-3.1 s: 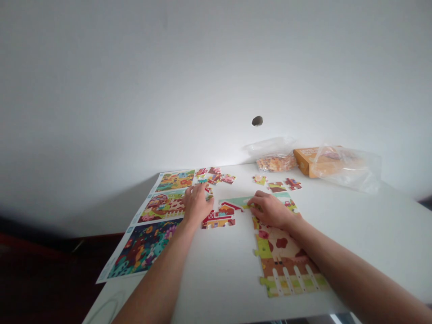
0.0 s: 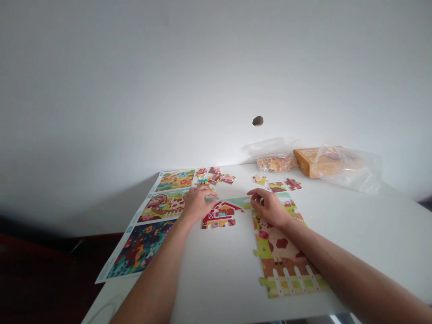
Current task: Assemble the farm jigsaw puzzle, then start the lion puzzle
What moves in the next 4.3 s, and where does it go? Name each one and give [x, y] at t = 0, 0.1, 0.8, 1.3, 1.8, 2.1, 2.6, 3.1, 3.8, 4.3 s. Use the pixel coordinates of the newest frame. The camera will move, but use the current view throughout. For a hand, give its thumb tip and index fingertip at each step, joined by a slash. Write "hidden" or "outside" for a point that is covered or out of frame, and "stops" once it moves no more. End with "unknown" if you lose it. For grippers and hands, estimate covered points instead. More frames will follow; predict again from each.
left hand: [215, 200]/[216, 197] [216, 201]/[218, 198] [217, 210]/[222, 198] [215, 208]/[219, 197] [216, 208]/[221, 201] [214, 201]/[216, 198] [216, 203]/[217, 200] [218, 202]/[218, 205] [205, 197]/[205, 187] [203, 190]/[207, 184]

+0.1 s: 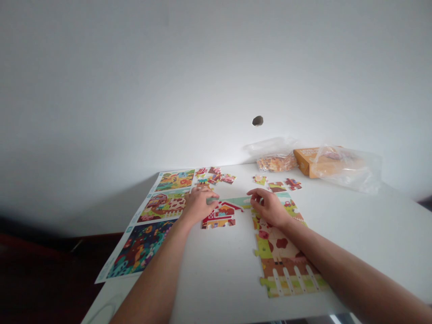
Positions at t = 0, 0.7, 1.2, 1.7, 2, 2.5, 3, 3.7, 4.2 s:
left hand: [216, 201]/[218, 198] [217, 210]/[222, 198] [215, 208]/[219, 197] [216, 208]/[221, 201] [214, 201]/[216, 198] [216, 203]/[217, 200] [218, 202]/[218, 205] [205, 197]/[205, 187] [203, 190]/[207, 184]

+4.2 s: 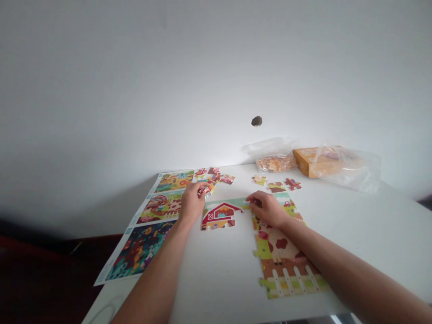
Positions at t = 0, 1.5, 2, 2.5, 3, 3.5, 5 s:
red and yellow patterned puzzle piece: [205, 191] hidden hidden [196, 199] stops
red and purple barn door puzzle piece: [214, 179] [214, 189] [218, 189] [228, 202] [228, 221] [225, 226] [209, 235]
left hand: [202, 191]/[206, 184] [213, 195]/[213, 186] [218, 195]/[220, 182] [231, 209]/[233, 194] [224, 198]/[229, 198] [228, 215]/[232, 215] [219, 212]/[228, 210]
right hand: [253, 205]/[246, 202] [252, 206]/[246, 204] [248, 214]/[241, 207] [247, 215]/[238, 201] [247, 228]/[231, 222] [248, 230]/[232, 224] [239, 284]/[214, 253]

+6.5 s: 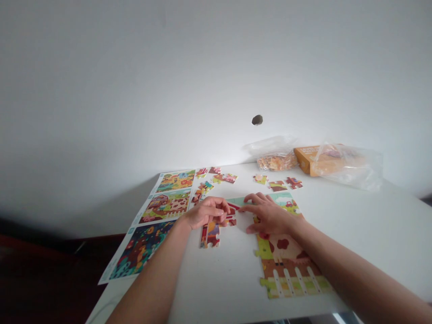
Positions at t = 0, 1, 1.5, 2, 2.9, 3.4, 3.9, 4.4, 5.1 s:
red and yellow patterned puzzle piece: [198, 198] [198, 198] [200, 194] [198, 189] [204, 192] hidden hidden hidden hidden
teal and yellow puzzle piece: [207, 187] [207, 187] [207, 187] [207, 187] [210, 187] [211, 187] [213, 186] stops
left hand: [224, 213]/[229, 213] [231, 213]/[232, 213] [202, 195]/[196, 187] [196, 193]/[196, 181] [206, 193]/[208, 187] [206, 194]/[212, 188] [208, 195]/[217, 190] [221, 203]/[226, 197] [224, 207]/[229, 200]
right hand: [247, 233]/[239, 211] [268, 231]/[246, 214] [261, 220]/[248, 212] [259, 216]/[249, 211] [258, 215]/[249, 211] [257, 214]/[249, 211] [280, 187]/[276, 183] [287, 189]/[281, 177] [276, 179]/[269, 177]

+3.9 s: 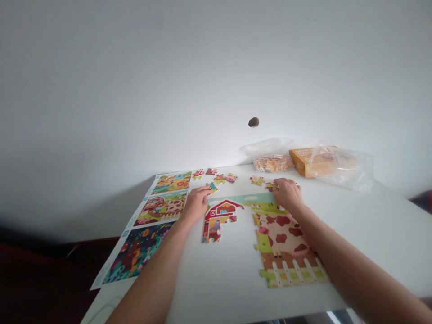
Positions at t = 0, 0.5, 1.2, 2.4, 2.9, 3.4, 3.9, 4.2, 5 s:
green and brown puzzle piece: [271, 186] [271, 186] [270, 182] [224, 191] [204, 193] stops
dark red puzzle piece: [290, 184] [290, 184] [290, 184] [290, 184] [287, 182] [272, 182] [231, 224] [230, 223] [228, 230]
left hand: [205, 196]/[214, 191] [219, 204]/[224, 198] [222, 208]/[227, 201] [217, 192]/[218, 191] [201, 191]/[200, 189] [229, 215]/[236, 207] [228, 210]/[237, 207] stops
right hand: [277, 188]/[273, 184] [284, 190]/[277, 178] [273, 180]/[266, 177] [257, 195]/[254, 193] [285, 183]/[294, 181] [269, 187]/[274, 178] [241, 234]/[231, 223] [242, 234]/[231, 229] [237, 241]/[230, 232]

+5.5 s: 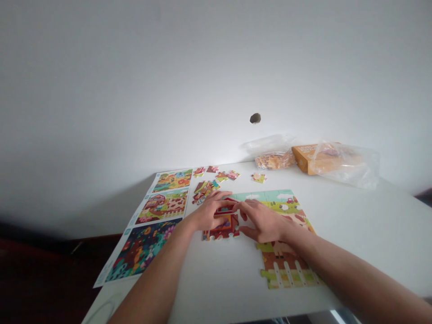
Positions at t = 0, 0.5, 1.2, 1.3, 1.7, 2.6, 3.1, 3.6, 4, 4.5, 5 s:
left hand: [227, 220]/[237, 207] [227, 221]/[237, 206] [228, 227]/[237, 206] [229, 227]/[237, 207] [228, 227]/[237, 207] [228, 228]/[237, 208] [229, 227]/[238, 208] [227, 226]/[238, 209] [234, 233]/[240, 208] [233, 234]/[240, 211] unknown
right hand: [244, 231]/[235, 217] [242, 238]/[230, 225] [241, 237]/[232, 228] [241, 238]/[231, 228] [239, 239]/[230, 227] [257, 213]/[247, 200] [260, 212]/[250, 197] [261, 212]/[249, 197] [263, 218]/[253, 197] [263, 218]/[252, 198] [264, 190]/[261, 180]

